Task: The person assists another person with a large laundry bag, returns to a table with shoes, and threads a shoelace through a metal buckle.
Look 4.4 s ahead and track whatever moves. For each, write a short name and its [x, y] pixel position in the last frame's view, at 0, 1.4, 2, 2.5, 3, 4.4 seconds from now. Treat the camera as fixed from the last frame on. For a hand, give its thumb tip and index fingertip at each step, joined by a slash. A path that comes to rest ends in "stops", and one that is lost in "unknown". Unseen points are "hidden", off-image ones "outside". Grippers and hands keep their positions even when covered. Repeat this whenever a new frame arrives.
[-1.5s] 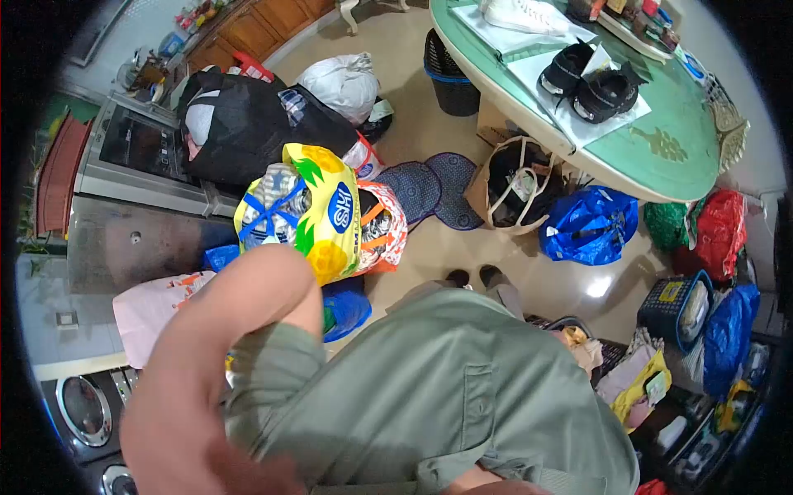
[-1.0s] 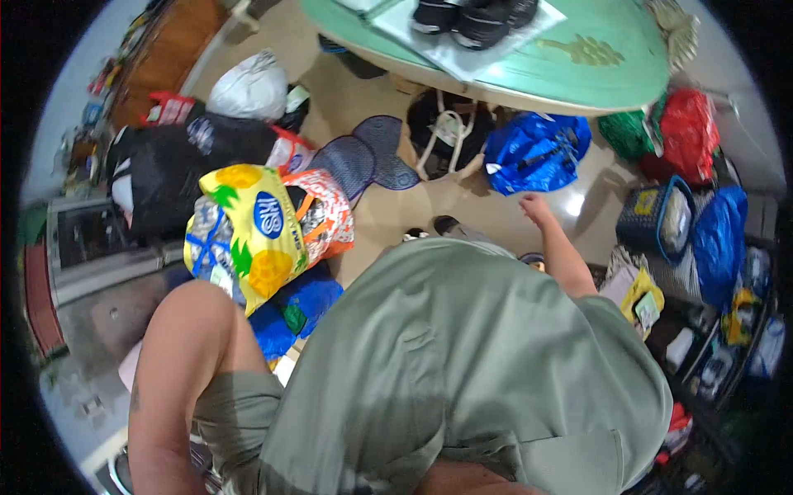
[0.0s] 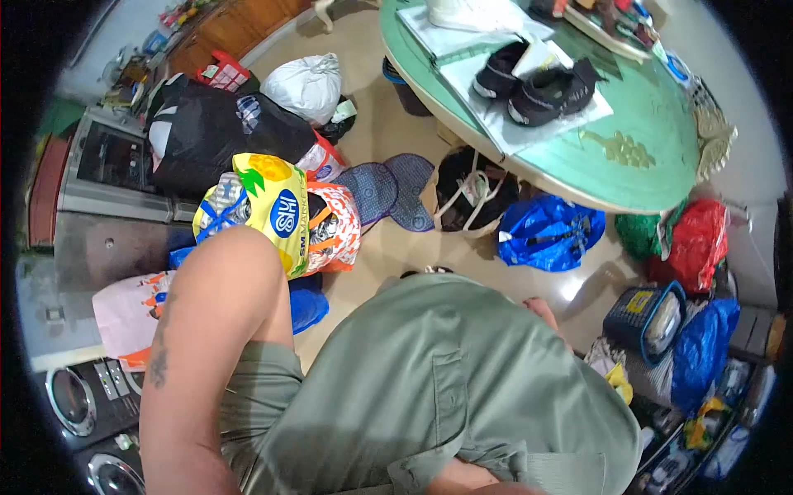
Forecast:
left hand: outside [290, 433]/[295, 431] [300, 435]/[304, 434] [255, 461]/[260, 461] [260, 459]/[262, 459] [209, 404]/[212, 401]
right hand: [523, 304]/[524, 309] [296, 325]/[301, 323] [193, 414]/[195, 411] [189, 420]/[191, 417] [181, 415]/[183, 413] [216, 409]/[223, 407]

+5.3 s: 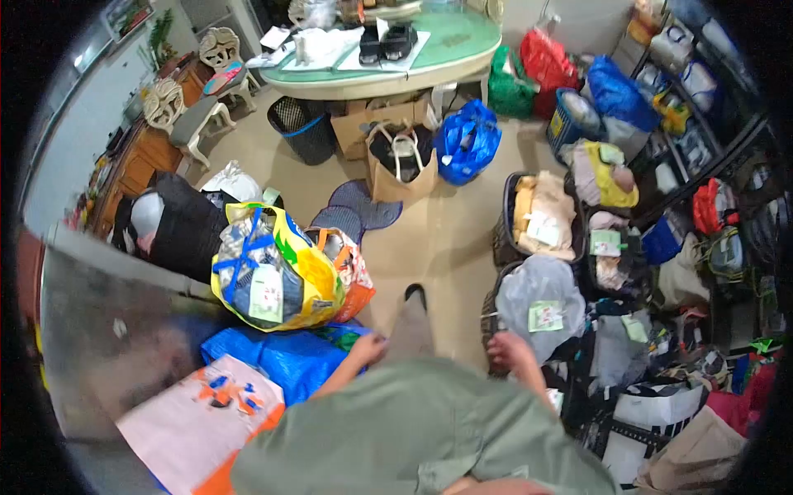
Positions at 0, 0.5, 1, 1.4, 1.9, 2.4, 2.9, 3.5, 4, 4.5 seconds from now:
black sneaker with metal eyelets: [398, 42] [398, 42] [400, 31] [402, 30] outside [409, 16] outside [403, 2] [428, 27] [422, 31]
white and yellow paper slip: [382, 27] [382, 27] [382, 27] [382, 27] [382, 27] [383, 38] [383, 48] [434, 37] [456, 42] [456, 42]
left hand: [386, 345]/[382, 342] [405, 121]/[403, 117] [402, 43]/[400, 29] [397, 31]/[395, 26] outside [408, 8]/[403, 5] outside outside [405, 18]/[404, 13] [403, 21]/[399, 19]
right hand: [500, 334]/[496, 336] [498, 170]/[495, 175] [424, 38]/[426, 39] [430, 43]/[434, 41] [416, 48]/[412, 45] [418, 43]/[416, 43] [407, 44]/[408, 36] [457, 33]/[459, 35] [462, 15]/[455, 23] [441, 22]/[447, 21]

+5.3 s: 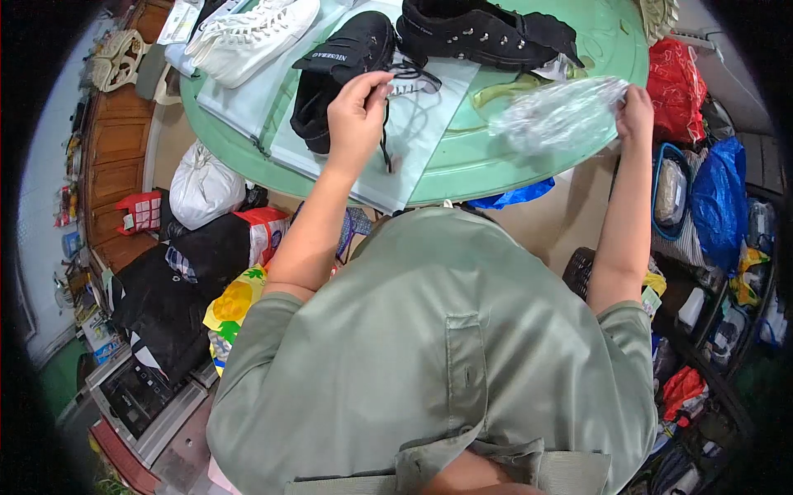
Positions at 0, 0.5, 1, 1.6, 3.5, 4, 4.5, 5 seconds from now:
black shoelace: [399, 93] [392, 105] [365, 144] [516, 102] hidden hidden hidden hidden
small metal buckle: [388, 163] [393, 155] [404, 123] hidden hidden hidden hidden hidden
left hand: [381, 92]/[386, 80] [396, 166]/[381, 151] [416, 134]/[411, 125] [383, 177]/[388, 182] unknown
right hand: [625, 86]/[624, 83] [451, 137]/[443, 128] [426, 109]/[427, 113] unknown

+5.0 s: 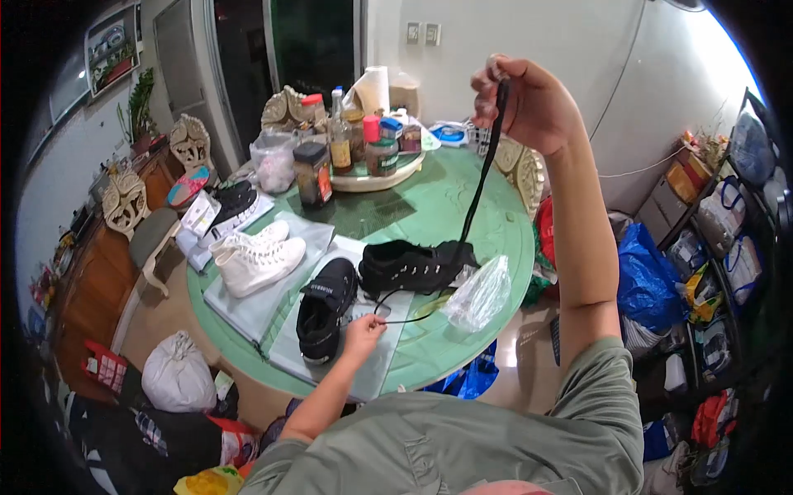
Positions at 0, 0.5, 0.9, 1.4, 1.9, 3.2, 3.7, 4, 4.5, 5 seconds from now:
black shoelace: [472, 210] [370, 289] [363, 331] [371, 293] [378, 275] [386, 318] [405, 314] [397, 321] [420, 333] [415, 359]
small metal buckle: [498, 72] [339, 206] [327, 243] [328, 295] [306, 306] [354, 335] [390, 335] [390, 340] [356, 347] [337, 350]
left hand: [385, 330]/[381, 321] [314, 224]/[327, 217] [317, 250]/[322, 250] [319, 299]/[317, 302] [298, 308]/[295, 313] [344, 335]/[341, 338] [377, 336]/[377, 339] [382, 342]/[382, 345] [351, 345]/[347, 349] [330, 349]/[326, 352]
right hand: [503, 60]/[503, 80] [341, 191]/[337, 195] [343, 253]/[338, 250] [429, 270]/[427, 268] [532, 197]/[530, 191] [432, 291]/[432, 295] [408, 318]/[382, 325] [418, 310]/[411, 306] [531, 278]/[527, 271] [585, 308]/[583, 303]

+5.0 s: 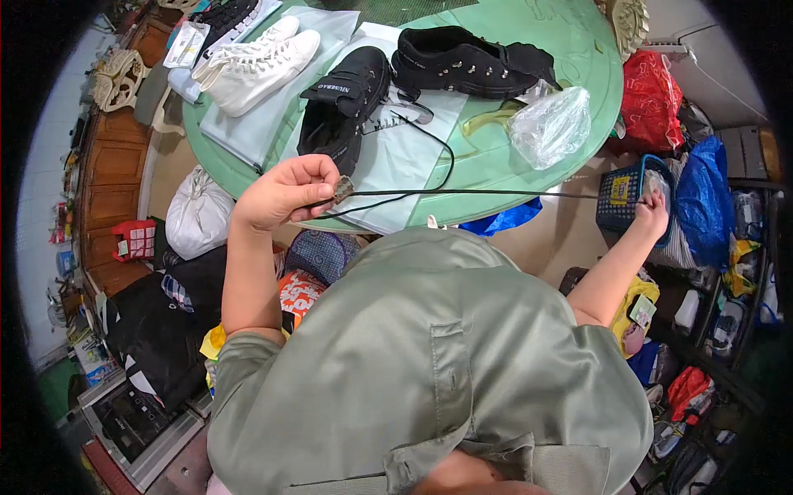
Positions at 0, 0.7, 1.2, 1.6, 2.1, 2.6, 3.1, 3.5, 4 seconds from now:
black shoelace: [458, 192] [438, 190] [431, 200] [422, 207] [470, 142] [501, 135] [504, 151] [405, 212] [461, 168]
small metal buckle: [342, 188] [425, 162] [440, 173] [442, 178] [435, 168] [404, 167] [408, 171] [451, 186] [443, 183]
left hand: [330, 187]/[326, 191] [411, 162]/[412, 170] [427, 171]/[427, 180] [434, 175]/[430, 182] [425, 167]/[422, 172] [395, 167]/[393, 173] [396, 168]/[390, 175] [439, 184]/[430, 190] [429, 181]/[424, 192]
right hand: [661, 199]/[660, 192] [467, 157]/[457, 153] [457, 165]/[455, 160] [455, 173]/[446, 160] [609, 63]/[580, 71] unknown

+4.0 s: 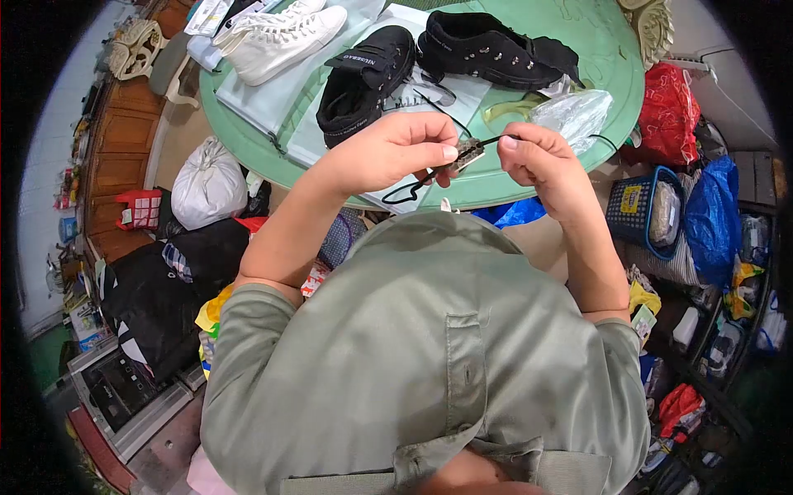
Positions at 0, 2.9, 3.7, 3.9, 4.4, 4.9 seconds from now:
black shoelace: [488, 141] hidden [447, 90] [451, 92] [459, 121] [446, 77]
small metal buckle: [468, 153] hidden [457, 106] [464, 105] [460, 101] [452, 105]

